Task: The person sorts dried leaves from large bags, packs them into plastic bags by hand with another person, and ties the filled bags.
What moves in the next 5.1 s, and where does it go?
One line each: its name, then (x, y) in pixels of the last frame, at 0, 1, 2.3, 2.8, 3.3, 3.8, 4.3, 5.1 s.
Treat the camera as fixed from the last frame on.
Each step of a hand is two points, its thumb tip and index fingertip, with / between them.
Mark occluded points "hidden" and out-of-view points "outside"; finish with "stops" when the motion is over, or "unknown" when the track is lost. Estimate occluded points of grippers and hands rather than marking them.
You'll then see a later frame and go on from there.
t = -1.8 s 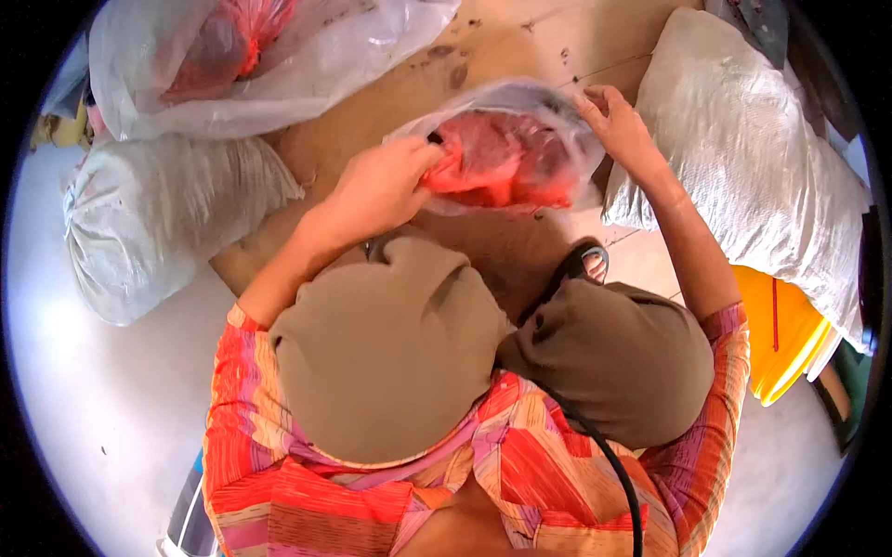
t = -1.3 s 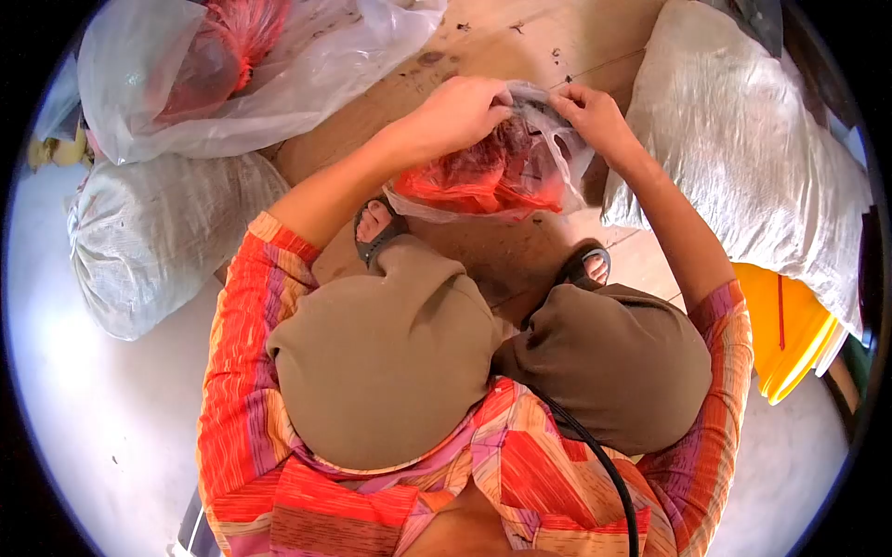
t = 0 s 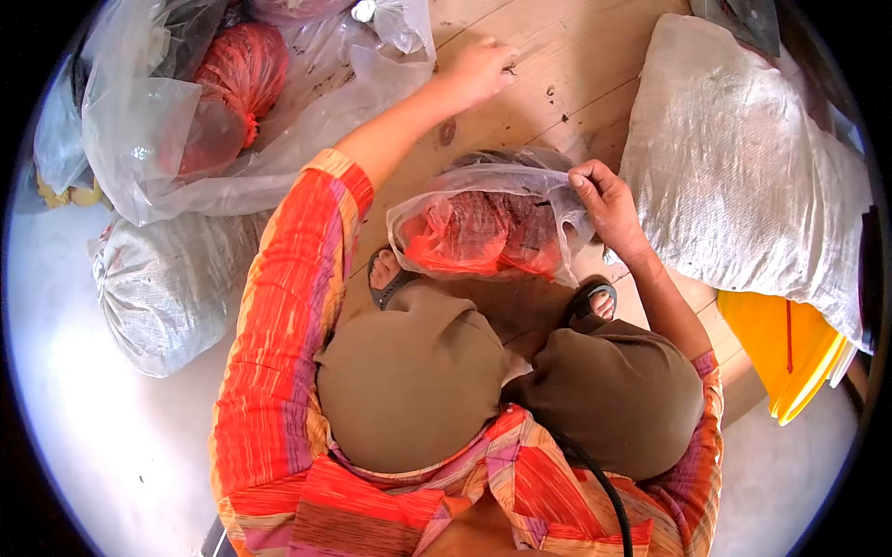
clear plastic bag of dark leaves: (491, 212) (497, 207) (509, 214) (528, 240) (526, 236) (563, 242) (530, 236) (557, 241)
left hand: (513, 75)/(513, 60) (557, 110)/(558, 104) (580, 118)/(587, 108) (561, 110)/(565, 102) (515, 132)/(510, 127) (589, 216)/(588, 207) (457, 72)/(453, 64) (571, 196)/(581, 180)
right hand: (574, 180)/(572, 183) (584, 185)/(579, 183) (619, 261)/(602, 234) (617, 322)/(597, 300) (636, 294)/(614, 257) (657, 268)/(641, 222) (652, 276)/(634, 234) (663, 254)/(646, 211)

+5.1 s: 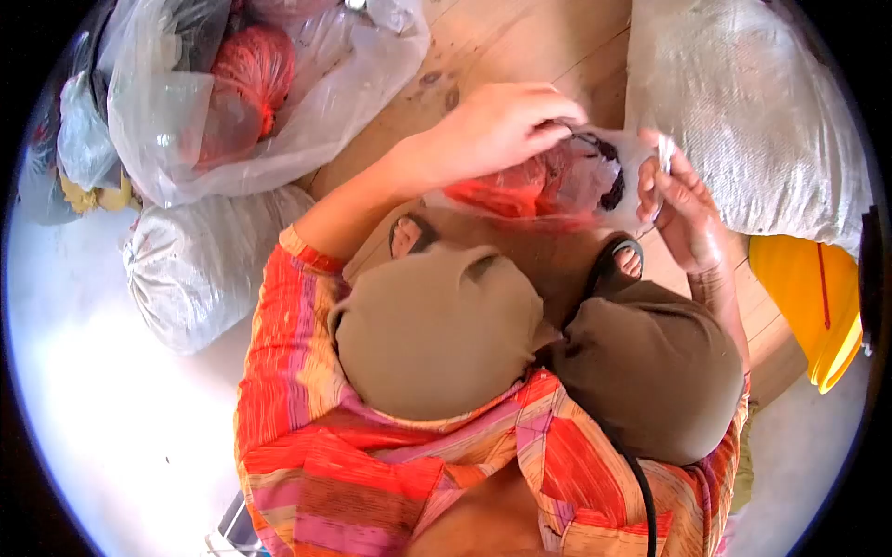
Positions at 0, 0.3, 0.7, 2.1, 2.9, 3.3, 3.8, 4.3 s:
red plastic bag: (523, 187) (555, 185) (572, 211) (534, 235) stops
clear plastic bag of dark leaves: (560, 178) (558, 177) (567, 195) (534, 256) (541, 240) stops
knotted clear bag of tan dried leaves: hidden hidden hidden hidden hidden hidden outside (563, 100)
left hand: (559, 122)/(566, 106) (519, 190)/(538, 172) (521, 193)/(547, 182) unknown
right hand: (665, 170)/(643, 133) (662, 178)/(639, 134) (664, 214)/(648, 170) (540, 262)/(529, 226) unknown

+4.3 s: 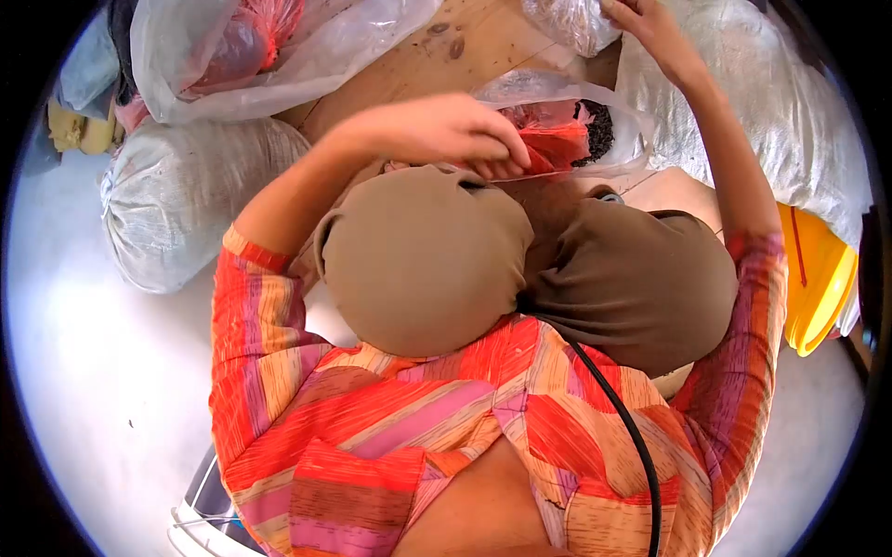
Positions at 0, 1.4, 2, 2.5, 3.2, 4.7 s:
left hand: (503, 161)/(514, 160) (508, 145)/(514, 138) (513, 138)/(524, 121) (519, 144)/(527, 126) (505, 153)/(509, 138) (528, 139)/(519, 116)
right hand: (615, 6)/(611, 11) (591, 111)/(569, 107) (566, 131)/(560, 117) (564, 132)/(564, 121) (574, 157)/(563, 135) (551, 138)/(546, 123)

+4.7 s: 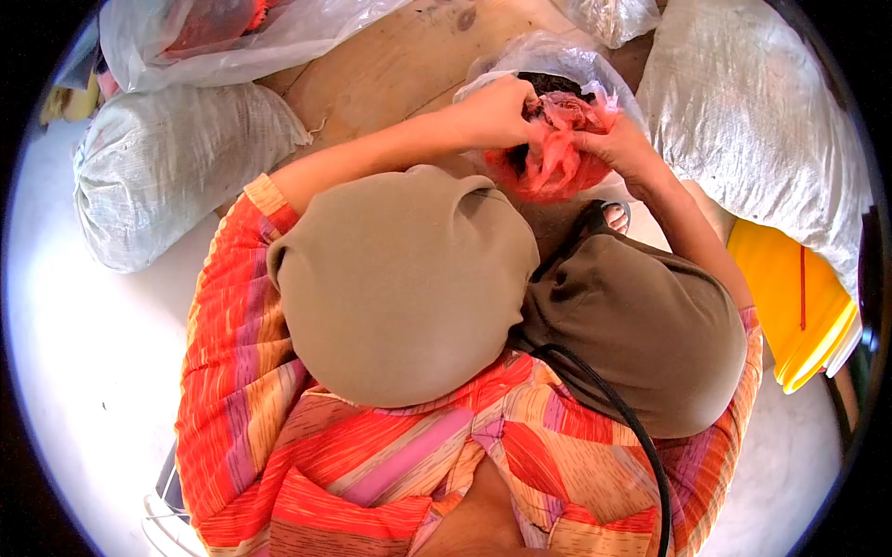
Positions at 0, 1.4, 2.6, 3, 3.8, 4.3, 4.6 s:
red plastic bag: (557, 145) (548, 129) (551, 87) (559, 82) outside outside outside
left hand: (539, 132)/(532, 105) (545, 112)/(555, 107) (461, 67)/(468, 42) (499, 117)/(491, 31) outside outside outside
right hand: (566, 136)/(561, 117) (571, 123)/(561, 97) (604, 90)/(581, 66) (606, 82)/(565, 62) (612, 141)/(599, 125) (617, 130)/(601, 119) (621, 90)/(594, 85)

